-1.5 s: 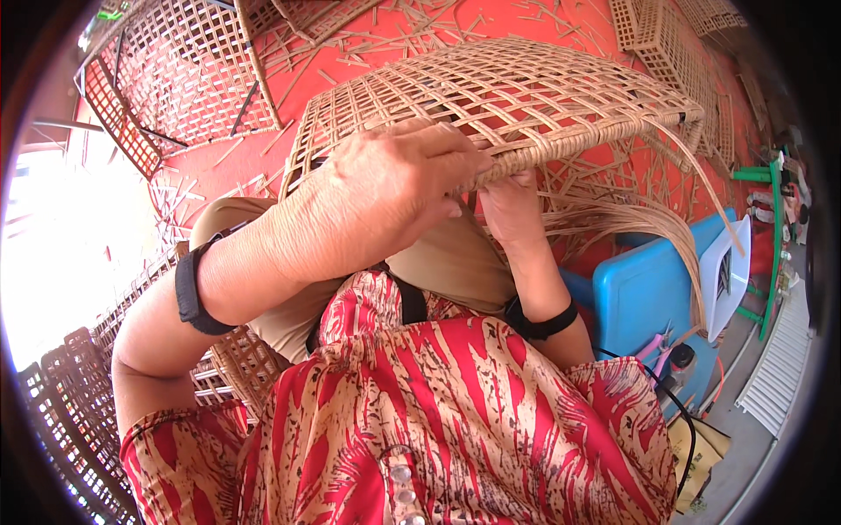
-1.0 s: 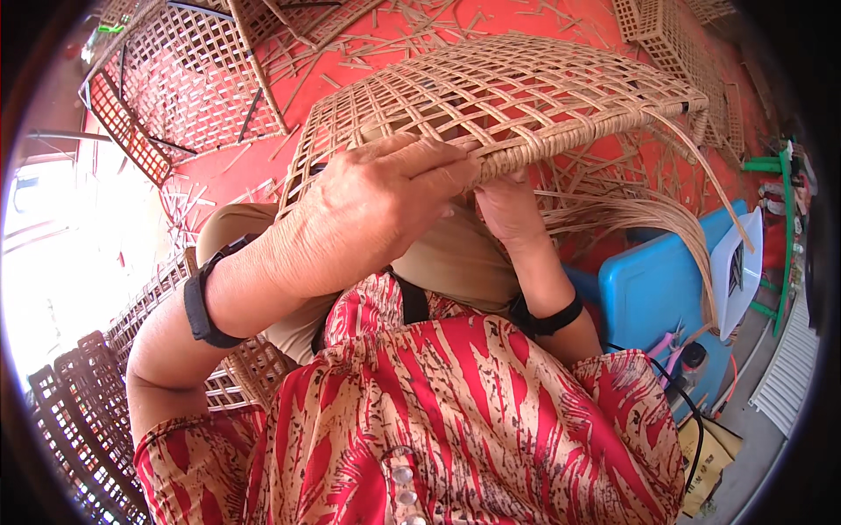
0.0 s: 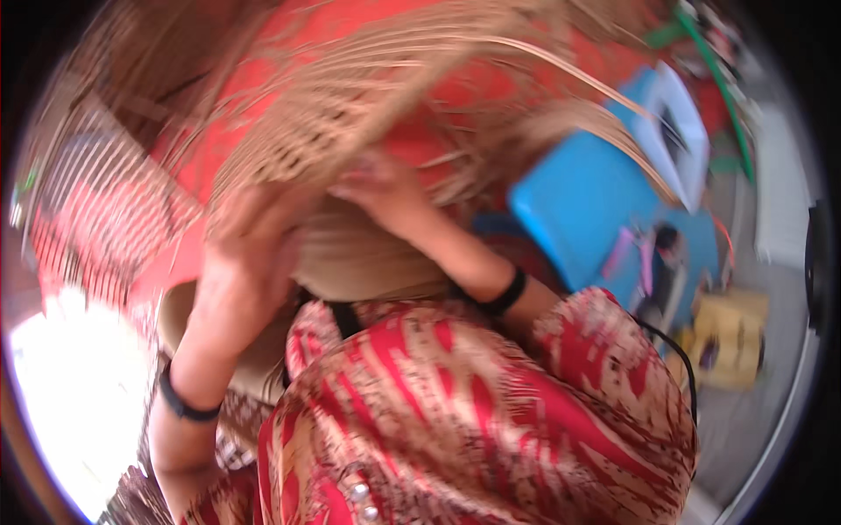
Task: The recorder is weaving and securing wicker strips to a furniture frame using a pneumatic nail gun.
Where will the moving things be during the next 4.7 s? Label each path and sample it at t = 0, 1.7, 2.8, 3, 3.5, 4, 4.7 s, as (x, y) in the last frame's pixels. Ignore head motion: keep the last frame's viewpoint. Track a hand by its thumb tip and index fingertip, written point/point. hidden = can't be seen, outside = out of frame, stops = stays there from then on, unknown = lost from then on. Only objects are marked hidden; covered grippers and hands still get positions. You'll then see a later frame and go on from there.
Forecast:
woven wicker furniture frame: (348, 92) (295, 181) (291, 196) stops
gray pneumatic nail gun: (662, 273) (521, 185) (387, 182) (379, 179) (328, 194) (252, 238) (245, 253)
left hand: (289, 232)/(304, 187) (363, 256)/(367, 199) (389, 271)/(383, 216) (390, 273)/(382, 219) (393, 283)/(384, 224) (396, 274)/(389, 244) (397, 270)/(392, 242)
right hand: (333, 191)/(338, 162) (547, 260)/(529, 167) (472, 208)/(468, 163) (472, 211)/(463, 144) (443, 190)/(478, 156) (390, 202)/(454, 180) (398, 229)/(453, 238)

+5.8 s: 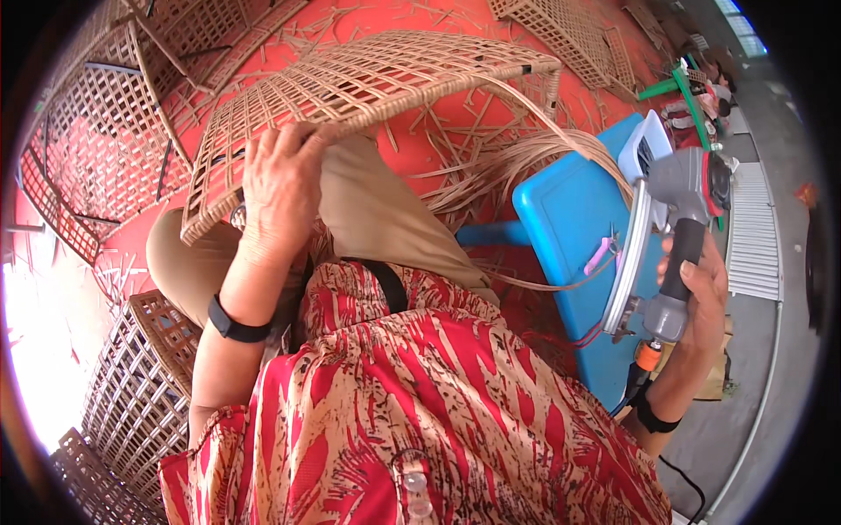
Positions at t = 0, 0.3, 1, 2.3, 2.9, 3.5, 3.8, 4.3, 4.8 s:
woven wicker furniture frame: (361, 85) (362, 74) (373, 97) (361, 136) (370, 135) (375, 125) (377, 130) (376, 111) (344, 126)
gray pneumatic nail gun: (673, 236) (638, 250) (629, 246) (629, 246) (629, 246) (629, 246) (629, 246) (627, 250) (625, 252)
long tan wicker strips: (545, 118) (545, 118) (545, 118) (444, 178) (443, 148) (446, 133) (447, 134) hidden hidden
left hand: (314, 155)/(331, 125) (288, 140)/(300, 106) (285, 199)/(299, 161) (424, 157)/(450, 197) (431, 182)/(427, 193) (412, 186)/(428, 165) (406, 194)/(425, 172) (386, 183)/(406, 155) (415, 183)/(438, 149)
right hand: (687, 264)/(681, 220) (629, 262)/(654, 235) (471, 147)/(480, 128) (403, 155)/(392, 150) (406, 166)/(395, 151) (398, 160)/(385, 154) (400, 158)/(385, 149) (567, 216)/(583, 190) (615, 271)/(645, 252)

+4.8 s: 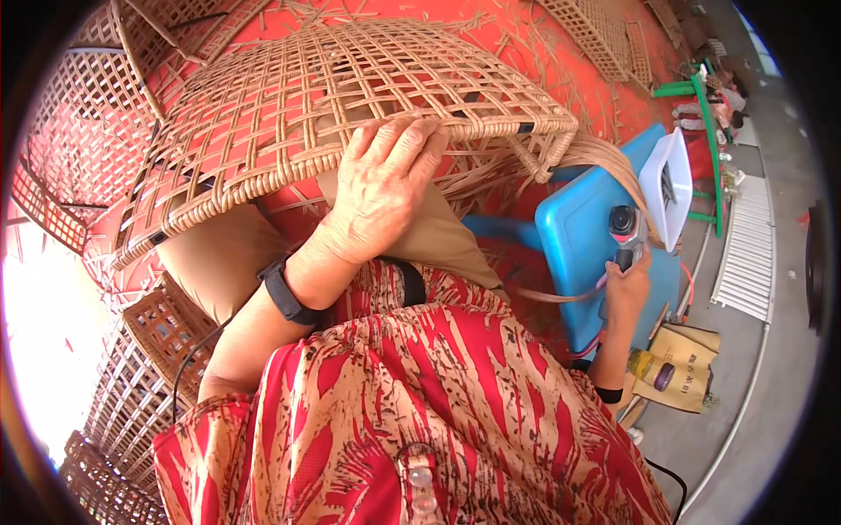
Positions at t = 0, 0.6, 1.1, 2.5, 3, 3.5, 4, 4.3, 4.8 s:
woven wicker furniture frame: (342, 102) (314, 126) (318, 135) (322, 138) (323, 140) (323, 139) (321, 140) (322, 140) (328, 133)
gray pneumatic nail gun: (626, 249) (570, 124) (569, 129) (560, 131) (560, 137) (551, 134) (532, 130) (523, 133) (517, 123)
left hand: (416, 166)/(444, 132) (442, 193)/(461, 145) (462, 209)/(479, 159) (464, 218)/(481, 169) (462, 222)/(481, 174) (462, 224)/(481, 175) (462, 223)/(480, 179) (461, 216)/(468, 188) (458, 209)/(461, 191)
right hand: (612, 263)/(643, 248) (625, 174)/(622, 165) (628, 178)/(619, 151) (620, 190)/(607, 162) (616, 184)/(610, 169) (615, 202)/(603, 163) (596, 177)/(610, 176) (585, 181)/(602, 188) (572, 173)/(589, 186)

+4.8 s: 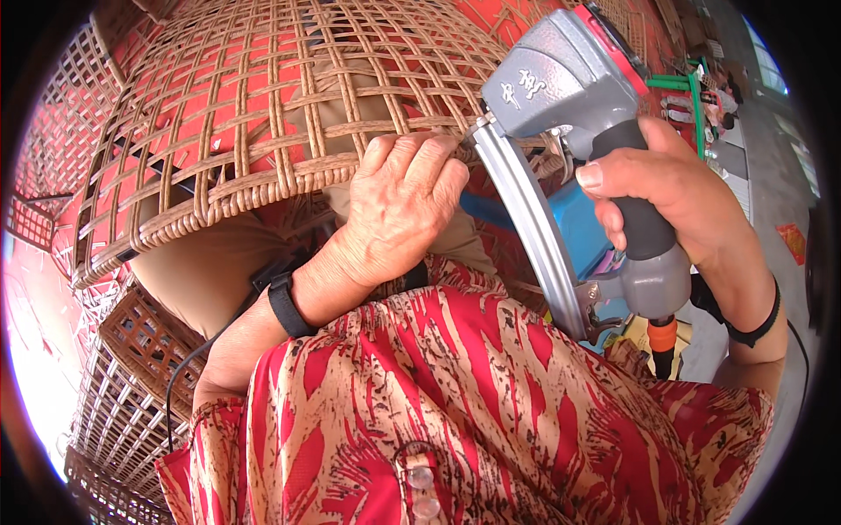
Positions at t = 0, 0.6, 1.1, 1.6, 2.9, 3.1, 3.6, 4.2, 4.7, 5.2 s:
woven wicker furniture frame: (302, 105) (310, 94) (312, 83) outside outside outside outside outside outside outside
gray pneumatic nail gun: (581, 151) (585, 139) (596, 180) (618, 256) hidden hidden hidden hidden hidden hidden
left hand: (445, 188)/(450, 170) (434, 177)/(444, 164) (413, 147)/(428, 100) outside unknown
right hand: (582, 170)/(594, 181) (585, 162)/(580, 122) (615, 197)/(600, 189) (615, 260)/(635, 243) outside outside outside (327, 9)/(342, 15) outside unknown

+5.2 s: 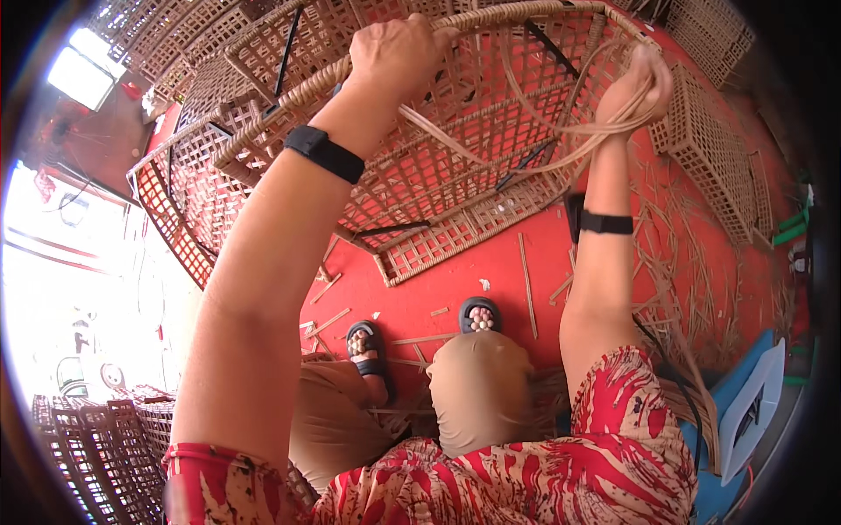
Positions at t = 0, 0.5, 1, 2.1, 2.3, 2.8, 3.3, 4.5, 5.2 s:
woven wicker furniture frame: (460, 138) (461, 142) (458, 142) (455, 148) (450, 149) (451, 142) (450, 144) stops
long tan wicker strips: (598, 129) (520, 137) (537, 120) (513, 141) (512, 134) (545, 100) (550, 103) (522, 149) (507, 145)
right hand: (634, 47)/(629, 50) (520, 97)/(521, 91) (552, 78)/(549, 70) (515, 120)/(515, 114) (516, 118)/(516, 112) (519, 120)/(518, 118) (523, 122)/(519, 119) (524, 126)/(517, 121) (516, 125)/(509, 118)

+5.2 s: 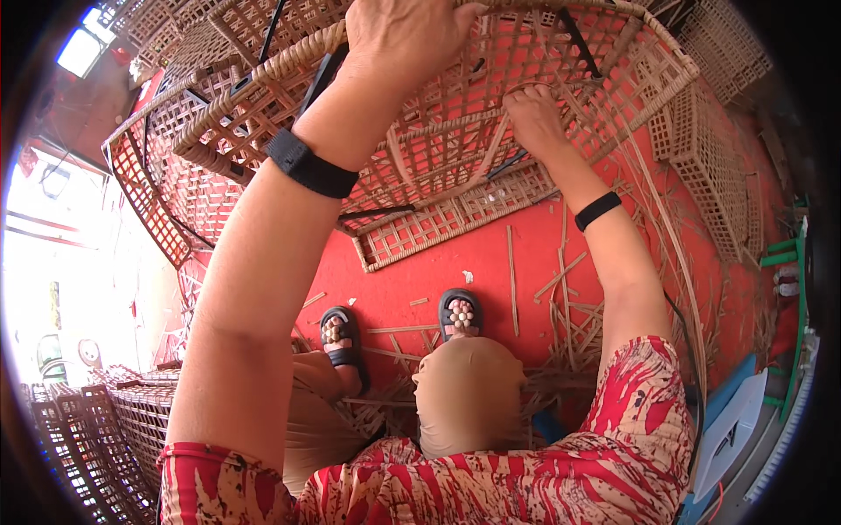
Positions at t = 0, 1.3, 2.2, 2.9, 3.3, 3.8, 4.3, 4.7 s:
woven wicker furniture frame: (440, 129) (443, 126) (435, 133) (421, 134) (426, 133) (420, 134) stops
long tan wicker strips: (503, 131) (503, 162) (463, 214) (535, 147) (516, 141) (481, 148) (477, 133) (474, 128)
left hand: (469, 7)/(422, 10) outside/(422, 2) outside outside outside outside outside outside
right hand: (516, 111)/(509, 102) (472, 196)/(472, 197) (437, 285)/(441, 286) (538, 152)/(534, 162) (506, 127)/(500, 128) (463, 173)/(468, 160) (481, 168)/(476, 161) (483, 164)/(473, 153)

